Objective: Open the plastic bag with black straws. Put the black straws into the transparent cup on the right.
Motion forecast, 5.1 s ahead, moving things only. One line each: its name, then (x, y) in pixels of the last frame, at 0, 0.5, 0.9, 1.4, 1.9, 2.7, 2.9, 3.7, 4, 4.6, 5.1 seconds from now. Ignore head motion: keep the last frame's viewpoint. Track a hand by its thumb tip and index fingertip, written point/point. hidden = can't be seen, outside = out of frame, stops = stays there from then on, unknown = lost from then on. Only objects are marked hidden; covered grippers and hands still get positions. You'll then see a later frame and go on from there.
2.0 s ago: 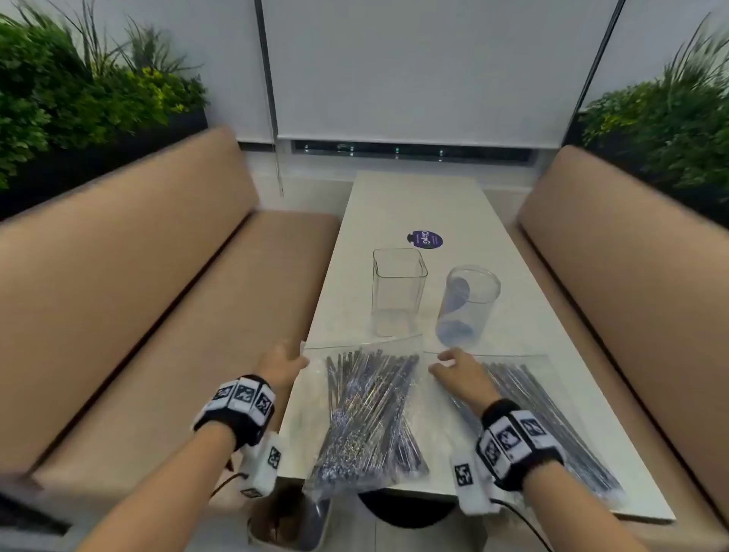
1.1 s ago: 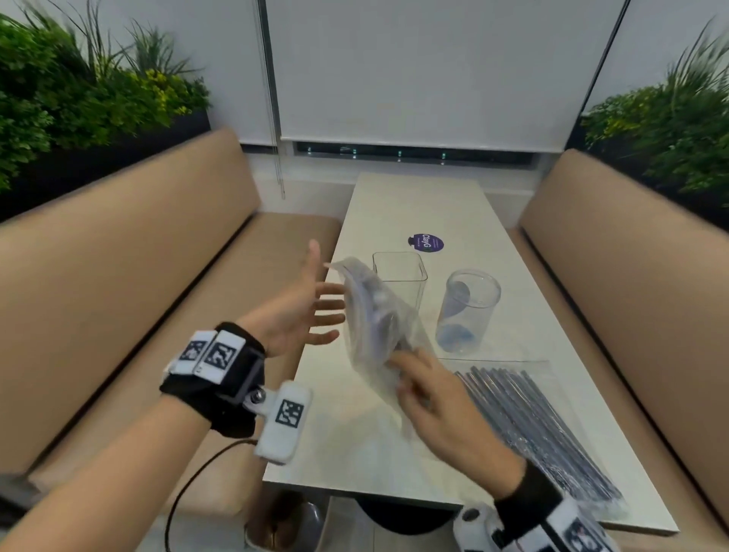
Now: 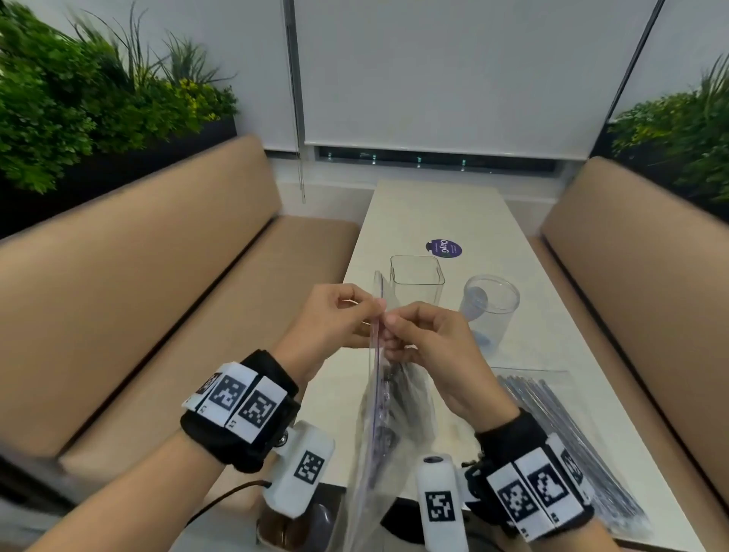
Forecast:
clear zip bag for black straws: (390, 415) (376, 418) (364, 417) (378, 385) (384, 384) (386, 364) (379, 376) (383, 348) (398, 318) (379, 377) (376, 320)
left hand: (385, 303)/(382, 315) (385, 307)/(387, 318) (369, 317)/(380, 314) (287, 330)/(345, 322) (304, 333)/(313, 341) (344, 416)/(353, 316) (367, 400)/(365, 350) (385, 368)/(346, 310) (417, 379)/(369, 312) (382, 410)/(391, 365) (404, 347)/(395, 323)
right hand: (389, 319)/(382, 328) (390, 299)/(390, 321) (405, 312)/(413, 330) (471, 330)/(461, 328) (475, 363)/(461, 381) (465, 387)/(441, 382) (443, 379)/(425, 369) (442, 363)/(443, 310) (393, 359)/(404, 323) (389, 371)/(382, 349) (408, 326)/(413, 290)

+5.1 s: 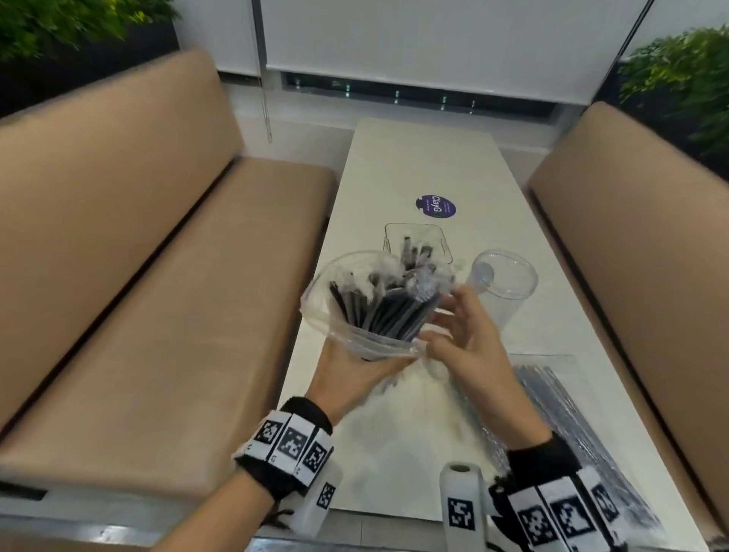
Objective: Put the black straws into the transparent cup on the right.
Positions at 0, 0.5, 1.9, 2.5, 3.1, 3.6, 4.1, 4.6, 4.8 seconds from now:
clear zip bag for black straws: (374, 319) (391, 343) (424, 343) (416, 355) (410, 363) (413, 378) (422, 389) stops
bunch of black straws: hidden (432, 331) (722, 96) (535, 281) (602, 294) stops
bunch of black straws: hidden hidden hidden hidden hidden (439, 336) (454, 346) (474, 348) (496, 325)
left hand: (412, 358)/(399, 324) (414, 395)/(385, 319) (436, 345)/(444, 333) (422, 354)/(410, 341) (412, 364)/(413, 357) (421, 379)/(416, 354) (428, 380)/(432, 368) (427, 379)/(424, 365) (423, 375)/(422, 363)
right hand: (420, 336)/(426, 285) (395, 361)/(394, 329) outside/(721, 8) (534, 194)/(553, 194) (486, 305)/(487, 282) (429, 334)/(439, 296) (440, 345)/(442, 317) (461, 327)/(459, 332) (485, 304)/(474, 313)

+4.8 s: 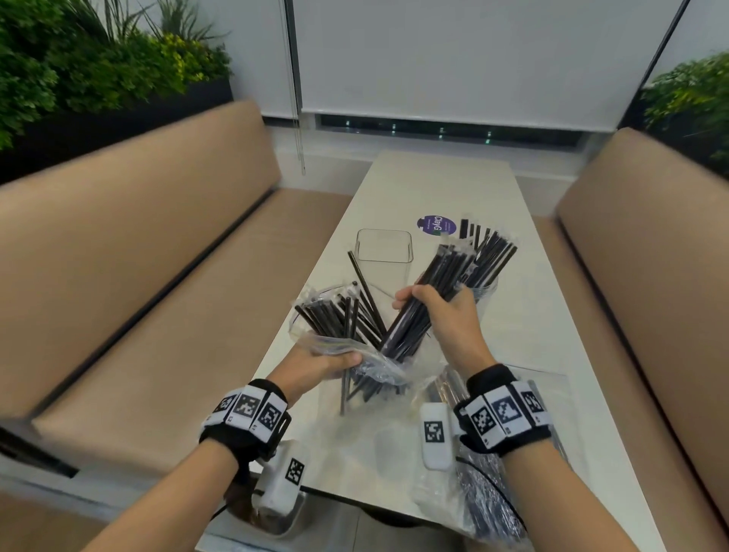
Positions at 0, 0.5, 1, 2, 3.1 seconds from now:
clear zip bag for black straws: (362, 366) (360, 360) (359, 355) (353, 353) (345, 352)
bunch of black straws: (421, 307) (478, 256) (612, 83) (473, 265) hidden
bunch of black straws: (339, 321) (339, 326) (343, 332) (339, 335) (373, 327)
right hand: (417, 290)/(402, 295) (469, 228)/(473, 224) (636, 1)/(636, 6) (487, 183)/(517, 152) (346, 320)/(356, 331)

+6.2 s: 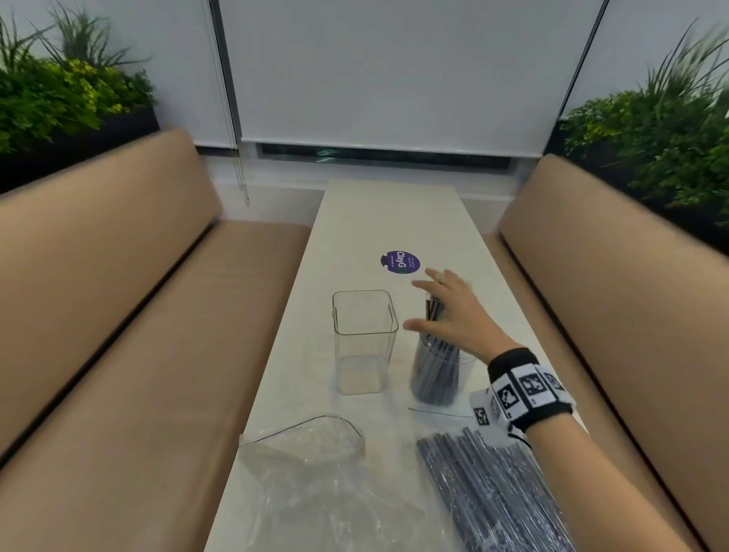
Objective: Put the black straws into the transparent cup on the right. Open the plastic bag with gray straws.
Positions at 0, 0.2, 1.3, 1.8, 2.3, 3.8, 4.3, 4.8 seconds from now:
clear zip bag for black straws: (319, 489) (319, 489) (319, 489) (319, 489) (319, 489) (335, 514) (538, 475) (566, 488)
clear zip bag of gray straws: (490, 489) (490, 489) (490, 489) (490, 489) (490, 489) (185, 316) (276, 348) (355, 418)
round transparent cup: (440, 366) hidden hidden hidden (463, 369) stops

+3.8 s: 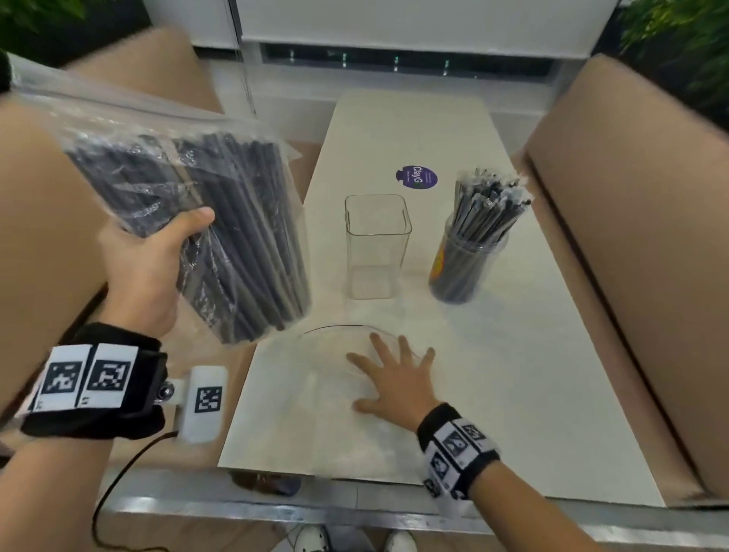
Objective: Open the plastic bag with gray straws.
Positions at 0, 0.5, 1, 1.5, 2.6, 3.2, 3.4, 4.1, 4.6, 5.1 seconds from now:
clear zip bag for black straws: (347, 393) (537, 370) (553, 338) stops
clear zip bag of gray straws: (199, 216) (296, 253) (373, 320) (339, 346) (342, 332) (360, 337) (359, 336) (319, 330) (338, 342) (338, 336)
left hand: (214, 207)/(193, 201) (323, 250)/(307, 227) (382, 319)/(394, 292) (340, 230)/(316, 245) (334, 199)/(342, 207) (346, 212)/(351, 224) (349, 199)/(346, 221) (302, 200)/(309, 198) (280, 262)/(320, 234) (237, 306)/(285, 241)
right hand: (354, 404)/(352, 352) (512, 359)/(546, 336) (410, 260)/(400, 228) (341, 273)/(337, 255) (343, 214)/(346, 226) (355, 208)/(355, 232) (351, 204)/(345, 227) (356, 213)/(372, 233) (372, 243)/(373, 217) (423, 293)/(411, 303)

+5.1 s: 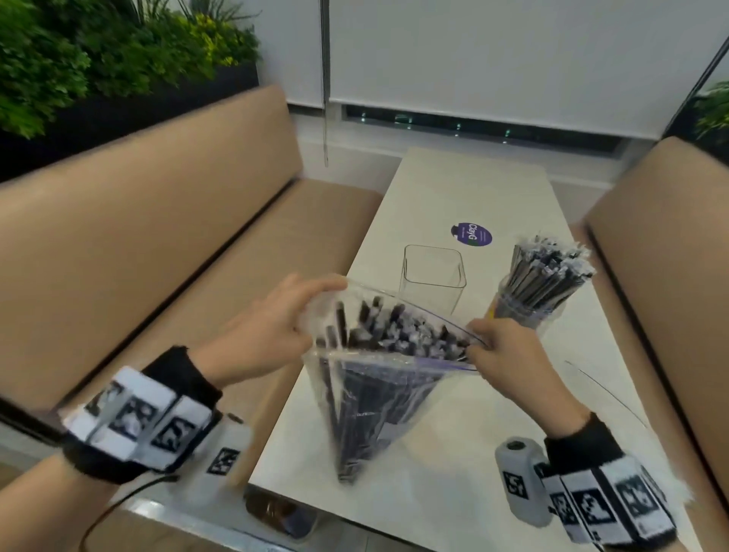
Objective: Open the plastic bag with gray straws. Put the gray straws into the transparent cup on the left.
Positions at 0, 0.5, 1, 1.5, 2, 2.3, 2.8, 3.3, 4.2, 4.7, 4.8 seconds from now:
clear zip bag of gray straws: (382, 376) (386, 362) (396, 385) (402, 372) (395, 391) (399, 396) (379, 361) (371, 351) (370, 345) (367, 351) (367, 356)
bunch of gray straws: hidden hidden hidden hidden hidden hidden (402, 328) (458, 295) (452, 252) (439, 251) (439, 251)
left hand: (304, 330)/(356, 279) (300, 376)/(364, 290) (355, 406)/(371, 310) (360, 382)/(361, 332) (388, 453)/(406, 330) (404, 427)/(399, 368) (394, 379)/(386, 346) (372, 361)/(375, 337) (368, 354)/(364, 318) (373, 359)/(360, 317) (372, 365)/(369, 324)
right hand: (474, 347)/(462, 355) (476, 375)/(458, 359) (455, 359)/(451, 356) (467, 341)/(437, 340) (428, 329)/(394, 351) (446, 358)/(437, 368) (379, 362)/(406, 309) (442, 288)/(439, 291) (440, 230)/(448, 238) (409, 259)/(418, 240) (374, 311)/(397, 271)

